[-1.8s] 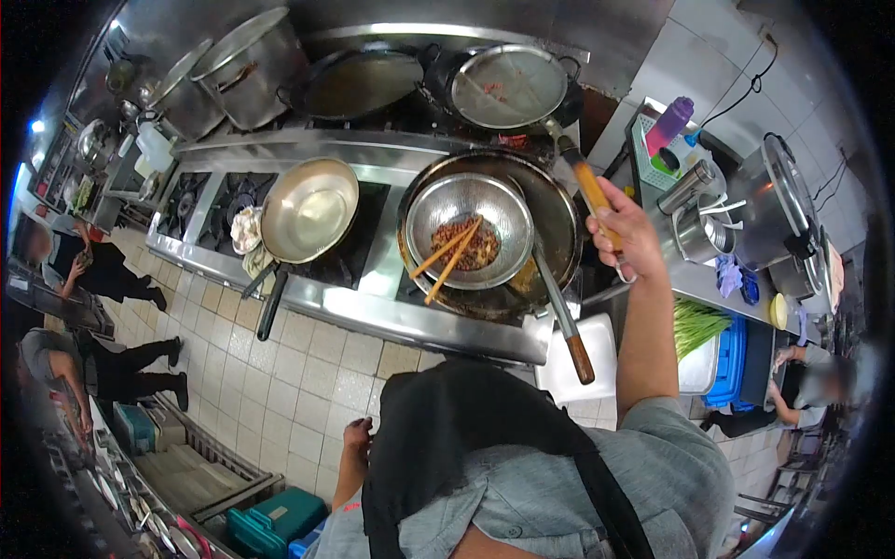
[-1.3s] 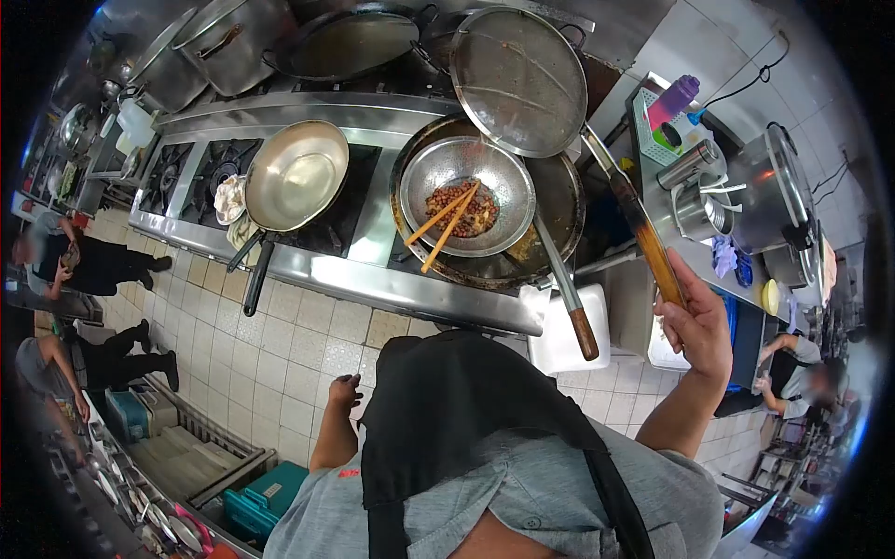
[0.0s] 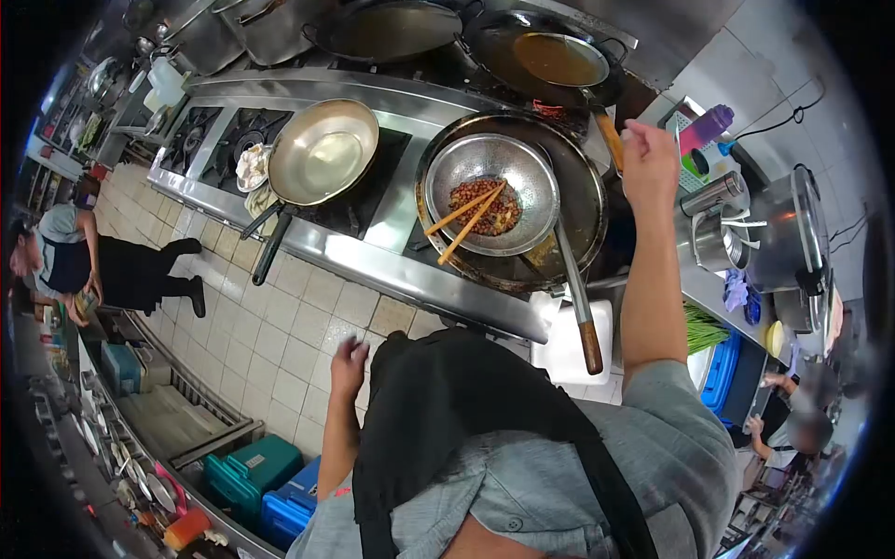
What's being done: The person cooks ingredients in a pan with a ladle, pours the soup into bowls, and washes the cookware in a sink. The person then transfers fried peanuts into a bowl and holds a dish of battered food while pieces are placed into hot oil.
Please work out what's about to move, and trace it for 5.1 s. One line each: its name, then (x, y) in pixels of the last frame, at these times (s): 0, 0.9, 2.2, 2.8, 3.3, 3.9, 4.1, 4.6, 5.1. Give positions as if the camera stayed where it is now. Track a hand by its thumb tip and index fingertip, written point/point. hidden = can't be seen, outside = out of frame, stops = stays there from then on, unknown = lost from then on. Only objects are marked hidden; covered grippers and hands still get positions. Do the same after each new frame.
mesh skimmer with yellow wooden handle: (559, 60) (559, 60) (559, 60) (559, 60) (559, 60) (559, 60) (552, 59) (546, 49) (595, 42)
perforated steel colander bowl: (492, 194) (504, 176) (496, 203) stops
pair of wooden chopsticks: (470, 218) (466, 191) (465, 192) (483, 221) stops
fried peanuts: (484, 207) (500, 181) hidden hidden hidden hidden hidden hidden hidden
small steel dish of battered food: (253, 166) (253, 166) (253, 166) (253, 166) (253, 166) (250, 167) (233, 176) (221, 196) (363, 235)
left hand: (366, 345)/(355, 336) (437, 242)/(434, 231) (425, 230)/(423, 224) (319, 231)/(320, 229) (234, 196)/(239, 196) (242, 189)/(246, 187) (225, 200)/(228, 199) (204, 238)/(202, 237) (335, 254)/(331, 256)
right hand: (622, 137)/(624, 130) (572, 168)/(586, 168) (564, 199)/(572, 209) (596, 213)/(597, 211) (517, 188)/(524, 166) (618, 173)/(638, 161) (645, 165)/(655, 164) (597, 129)/(597, 134) (640, 158)/(647, 144)

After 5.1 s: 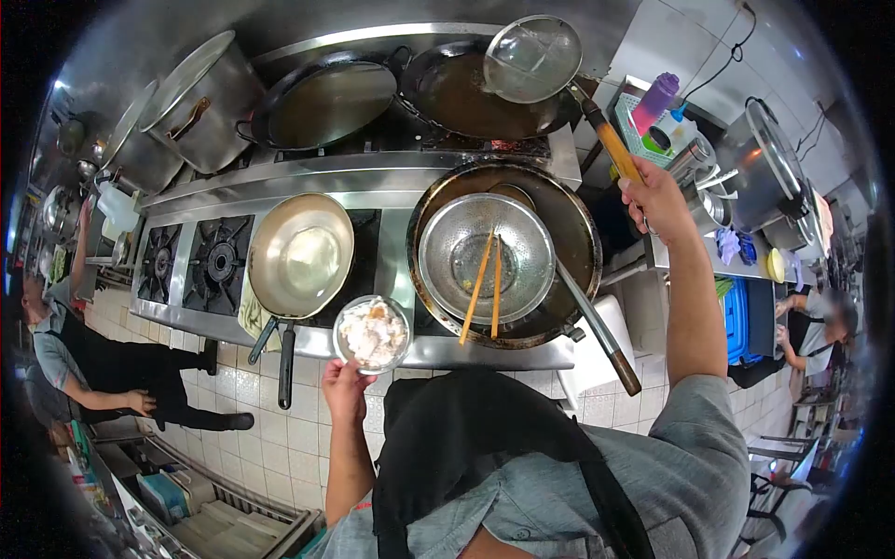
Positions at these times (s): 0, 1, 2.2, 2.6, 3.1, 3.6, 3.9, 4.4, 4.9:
mesh skimmer with yellow wooden handle: (533, 59) (481, 99) (560, 190) (545, 218) stops
small steel dish of battered food: (372, 334) (382, 325) (380, 325) (379, 331) (372, 344) (348, 325) (376, 266) (419, 243) (401, 253)
battered food piece: hidden hidden hidden hidden hidden (340, 316) (363, 216) (488, 70) (506, 110)
left hand: (351, 358)/(347, 361) (354, 381)/(354, 375) (372, 350)/(369, 352) (371, 357)/(367, 356) (362, 369)/(358, 363) (346, 352)/(343, 347) (354, 301)/(352, 292) (398, 276)/(396, 270) (382, 285)/(380, 278)
right hand: (620, 181)/(620, 159) (553, 232)/(554, 230) (679, 409)/(688, 372) (656, 385)/(658, 350) (656, 352)/(662, 330) (352, 342)/(340, 327) (376, 211)/(376, 197) (492, 53)/(497, 51) (516, 85)/(517, 79)

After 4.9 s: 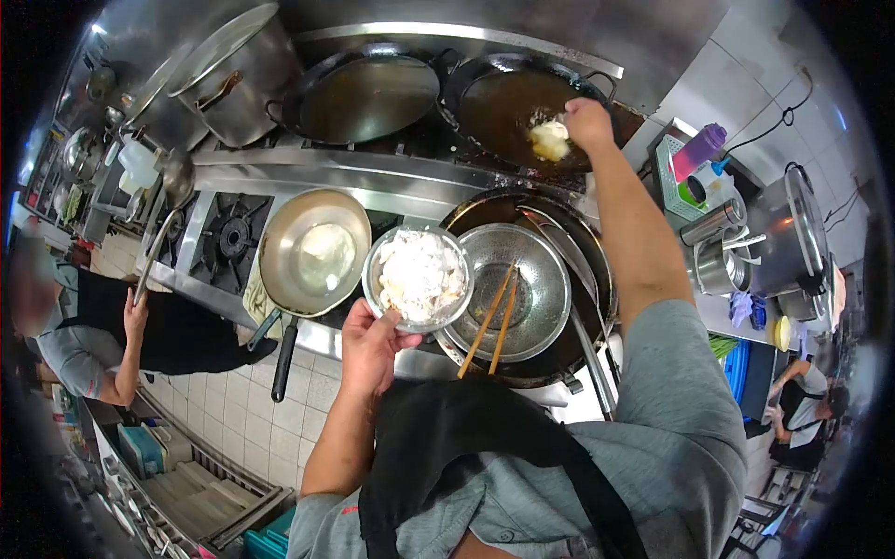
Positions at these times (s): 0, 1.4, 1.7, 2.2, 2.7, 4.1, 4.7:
small steel dish of battered food: (418, 278) (454, 237) (453, 234) (452, 232) (457, 231) (438, 236) (457, 223)
battered food piece: (550, 137) (522, 123) (522, 123) (522, 123) (522, 123) hidden hidden
battered food piece: hidden hidden hidden (466, 217) (475, 185) (540, 141) (557, 148)
left hand: (394, 308)/(393, 300) (431, 264)/(425, 260) (432, 260)/(427, 257) (434, 259)/(427, 257) (435, 256)/(428, 257) (418, 267)/(412, 265) (436, 253)/(431, 250)
right hand: (565, 113)/(567, 107) (554, 142)/(554, 137) (502, 171)/(505, 164) (465, 235)/(466, 205) (475, 189)/(472, 167) (545, 117)/(545, 111) (468, 201)/(472, 178)

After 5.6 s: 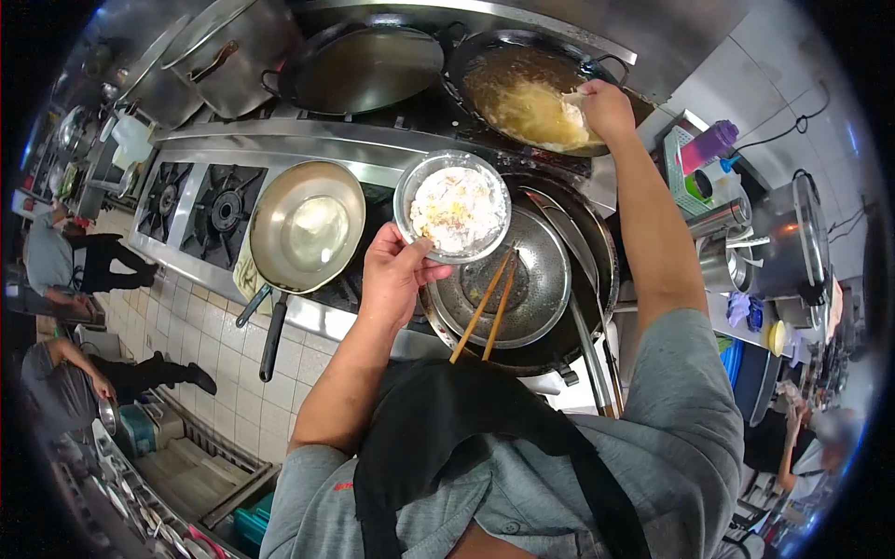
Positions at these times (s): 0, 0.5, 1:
small steel dish of battered food: (452, 207) (461, 207) (469, 194)
battered food piece: hidden (458, 186) (464, 156)
left hand: (426, 238)/(420, 235) (434, 235)/(428, 230) (437, 225)/(434, 222)
right hand: (580, 100)/(579, 90) (473, 187)/(471, 165) (484, 143)/(484, 140)

